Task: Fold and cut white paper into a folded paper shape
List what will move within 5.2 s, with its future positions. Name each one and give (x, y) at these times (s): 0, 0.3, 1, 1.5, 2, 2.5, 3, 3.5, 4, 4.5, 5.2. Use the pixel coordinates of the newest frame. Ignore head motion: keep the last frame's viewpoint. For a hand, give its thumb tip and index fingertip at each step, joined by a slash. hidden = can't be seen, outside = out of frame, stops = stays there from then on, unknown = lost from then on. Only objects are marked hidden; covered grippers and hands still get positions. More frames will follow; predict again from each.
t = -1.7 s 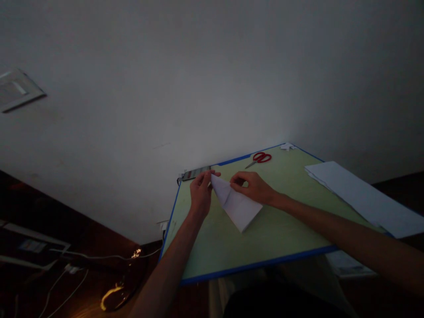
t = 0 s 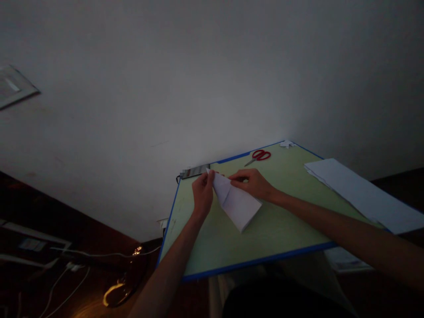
folded white paper: (237, 204) (238, 206) (237, 202) (238, 200) (238, 205) (238, 199) (237, 192) (237, 191) (240, 182) (238, 186) (236, 194)
left hand: (215, 171)/(217, 178) (210, 170)/(211, 184) (218, 172)/(216, 186) (215, 173)/(217, 185) (211, 171)/(213, 176) (221, 174)/(218, 178) (224, 175)/(223, 182) (224, 175)/(221, 182) (223, 176)/(221, 184) (217, 173)/(217, 185) (215, 174)/(215, 180)
right hand: (232, 183)/(226, 180) (230, 185)/(227, 184) (231, 180)/(229, 179) (232, 179)/(230, 178) (231, 185)/(229, 184) (233, 180)/(230, 178) (235, 173)/(233, 171) (237, 170)/(235, 168) (241, 164)/(240, 162) (238, 170)/(237, 168) (234, 176)/(232, 174)

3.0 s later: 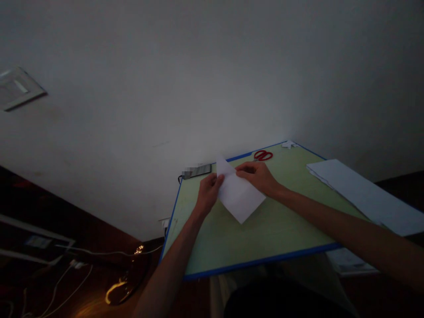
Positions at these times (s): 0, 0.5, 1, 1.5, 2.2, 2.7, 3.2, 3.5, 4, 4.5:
folded white paper: (238, 193) (238, 191) (241, 182) (240, 187) (237, 194) (238, 191) (237, 200) (236, 200) (236, 202) (236, 207)
left hand: (225, 175)/(224, 182) (225, 175)/(222, 182) (224, 176)/(222, 184) (219, 173)/(218, 185) (217, 174)/(216, 180) (211, 172)/(214, 178) (212, 173)/(214, 180) (213, 173)/(213, 180) (208, 171)/(212, 181) (209, 173)/(211, 175)
right hand: (237, 174)/(235, 171) (238, 170)/(236, 168) (242, 164)/(241, 162) (240, 170)/(238, 168) (235, 176)/(233, 174) (237, 174)/(235, 172) (233, 181)/(231, 179) (233, 180)/(230, 179) (234, 183)/(230, 182) (231, 186)/(228, 187)

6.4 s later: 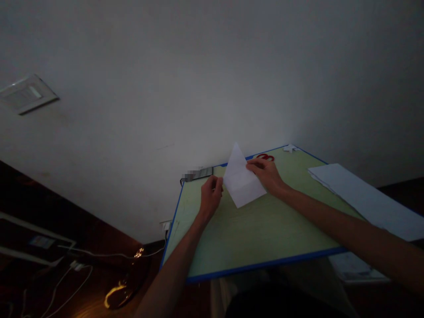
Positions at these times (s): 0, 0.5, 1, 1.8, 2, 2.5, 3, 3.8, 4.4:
folded white paper: (242, 180) (242, 182) (241, 180) (240, 193) (240, 191) (238, 196) (236, 195) (236, 204) (236, 197)
left hand: (221, 177)/(221, 187) (225, 178)/(224, 184) (225, 179)/(224, 186) (231, 182)/(224, 169) (224, 178)/(227, 178) (228, 180)/(229, 180) (229, 180)/(228, 180) (228, 182)/(227, 182) (231, 185)/(231, 175)
right hand: (246, 166)/(246, 165) (245, 167)/(245, 165) (246, 166)/(245, 165) (235, 179)/(233, 172) (238, 180)/(235, 172) (240, 177)/(236, 164) (236, 182)/(228, 177) (236, 185)/(230, 169) (239, 178)/(233, 170)

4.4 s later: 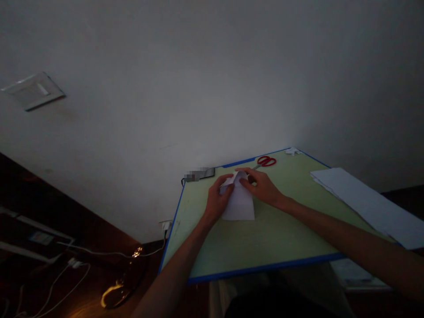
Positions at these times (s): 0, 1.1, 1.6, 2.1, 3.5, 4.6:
folded white paper: (238, 199) (247, 206) (248, 205) (250, 203) (244, 217) (241, 210)
left hand: (233, 186)/(233, 177) (230, 184)/(230, 184) (231, 183)/(230, 184) (234, 184)/(233, 186) (239, 190)/(238, 187) (234, 184)/(234, 184)
right hand: (241, 180)/(236, 172) (244, 187)/(230, 183) (241, 181)/(236, 181) (248, 176)/(236, 166) (243, 187)/(244, 189) (240, 184)/(236, 182)

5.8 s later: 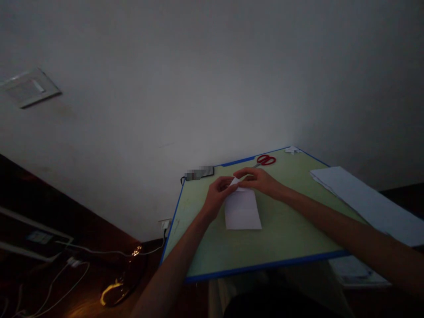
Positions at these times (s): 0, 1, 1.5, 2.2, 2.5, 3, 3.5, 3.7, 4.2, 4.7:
folded white paper: (242, 207) (243, 204) (247, 209) (244, 210) (245, 212) (238, 206) (242, 207) (240, 190) (240, 201) (240, 204)
left hand: (237, 185)/(235, 181) (235, 183)/(233, 183) (237, 184)/(235, 186) (234, 183)/(232, 186) (234, 183)/(232, 187) (225, 180)/(223, 182) (232, 181)/(229, 183) (232, 180)/(229, 183) (236, 185)/(234, 188) (235, 185)/(231, 186)
right hand: (238, 185)/(234, 176) (236, 182)/(237, 181) (236, 183)/(238, 183) (235, 186)/(236, 188) (236, 185)/(236, 188) (239, 184)/(240, 187) (236, 184)/(236, 185) (240, 176)/(240, 176) (238, 180)/(239, 180) (238, 178)/(238, 180)

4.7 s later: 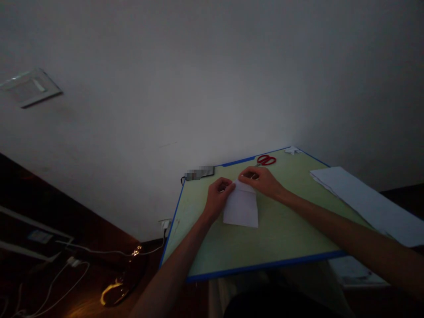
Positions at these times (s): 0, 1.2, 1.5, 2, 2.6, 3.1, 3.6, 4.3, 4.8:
folded white paper: (241, 204) (251, 200) (248, 198) (242, 205) (244, 209) (240, 205) (239, 197) (240, 193) (238, 193)
left hand: (235, 185)/(232, 186) (233, 189)/(231, 193) (233, 184)/(231, 190) (234, 183)/(233, 188) (239, 188)/(238, 191) (235, 186)/(235, 189) (231, 182)/(228, 181) (233, 182)/(233, 177) (232, 180)/(227, 171)
right hand: (239, 178)/(239, 180) (243, 174)/(242, 175) (244, 171)/(243, 173) (239, 186)/(237, 180) (241, 186)/(241, 188) (250, 181)/(249, 182) (241, 182)/(238, 169) (242, 180)/(237, 172) (242, 179)/(238, 164)

